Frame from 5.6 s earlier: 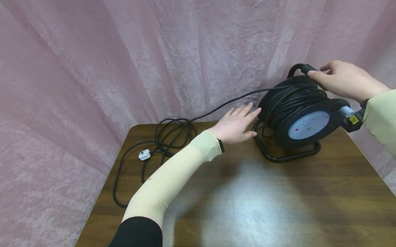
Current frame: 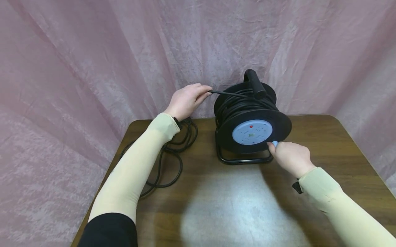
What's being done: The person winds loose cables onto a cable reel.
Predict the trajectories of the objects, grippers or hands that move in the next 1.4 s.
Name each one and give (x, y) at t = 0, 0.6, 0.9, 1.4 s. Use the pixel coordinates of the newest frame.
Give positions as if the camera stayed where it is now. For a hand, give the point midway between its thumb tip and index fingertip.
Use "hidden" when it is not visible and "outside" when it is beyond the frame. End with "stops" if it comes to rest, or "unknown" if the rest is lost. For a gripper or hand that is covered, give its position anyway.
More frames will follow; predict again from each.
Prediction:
black cable with white plug: (176, 145) (177, 149) (176, 151) (177, 154)
left hand: (210, 93) (214, 102) (213, 106) (212, 108)
right hand: (274, 152) (266, 156) (262, 157) (256, 160)

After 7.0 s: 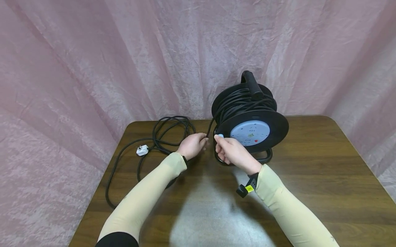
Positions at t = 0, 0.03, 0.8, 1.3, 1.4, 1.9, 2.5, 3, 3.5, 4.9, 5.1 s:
left hand: (206, 140) (206, 140) (206, 135) (204, 131) (203, 131) (202, 137) (203, 138) (201, 138) (202, 138) (195, 137) (195, 138)
right hand: (214, 144) (214, 144) (216, 139) (221, 134) (222, 133) (230, 130) (239, 127) (245, 125) (253, 125) (268, 128) (270, 129)

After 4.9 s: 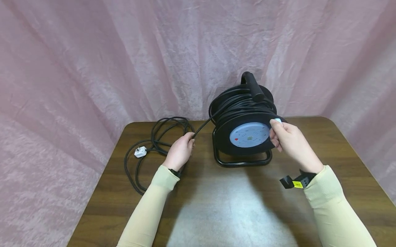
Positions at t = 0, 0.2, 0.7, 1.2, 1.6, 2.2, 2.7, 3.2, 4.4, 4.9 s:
black cable with white plug: (160, 143) (159, 143) (160, 143) (160, 144) (159, 143) (160, 143) (161, 142) (162, 142) (166, 144) (168, 144)
left hand: (194, 138) (195, 140) (196, 140) (195, 143) (194, 145) (196, 148) (197, 143) (200, 141) (203, 148) (206, 149)
right hand: (268, 130) (270, 131) (274, 134) (276, 137) (276, 141) (274, 146) (271, 151) (267, 156) (255, 162) (252, 163)

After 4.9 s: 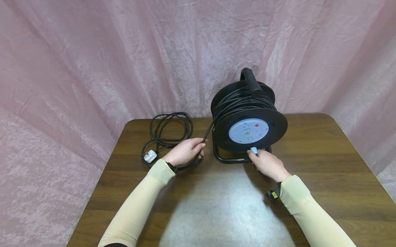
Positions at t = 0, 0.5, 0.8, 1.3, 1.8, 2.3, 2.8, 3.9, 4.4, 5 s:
black cable with white plug: (167, 141) (169, 141) (170, 141) (173, 141) (174, 142) (175, 141) (176, 141) (178, 141) stops
left hand: (204, 144) (205, 150) (207, 151) (206, 157) (207, 152) (204, 153) (202, 150) (194, 145) (190, 147) (194, 144)
right hand: (249, 158) (246, 159) (244, 160) (239, 161) (236, 161) (234, 161) (229, 160) (223, 157) (220, 155) (219, 152)

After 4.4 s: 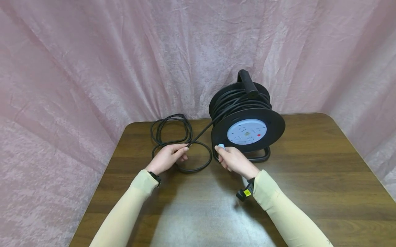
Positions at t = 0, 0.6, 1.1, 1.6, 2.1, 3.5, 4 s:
black cable with white plug: (176, 141) (177, 142) (179, 141) (180, 141) (182, 140) stops
left hand: (187, 148) (190, 144) (193, 146) (194, 143) (193, 145) stops
right hand: (216, 155) (214, 152) (214, 149) (215, 142) (219, 137) (235, 128) (245, 128)

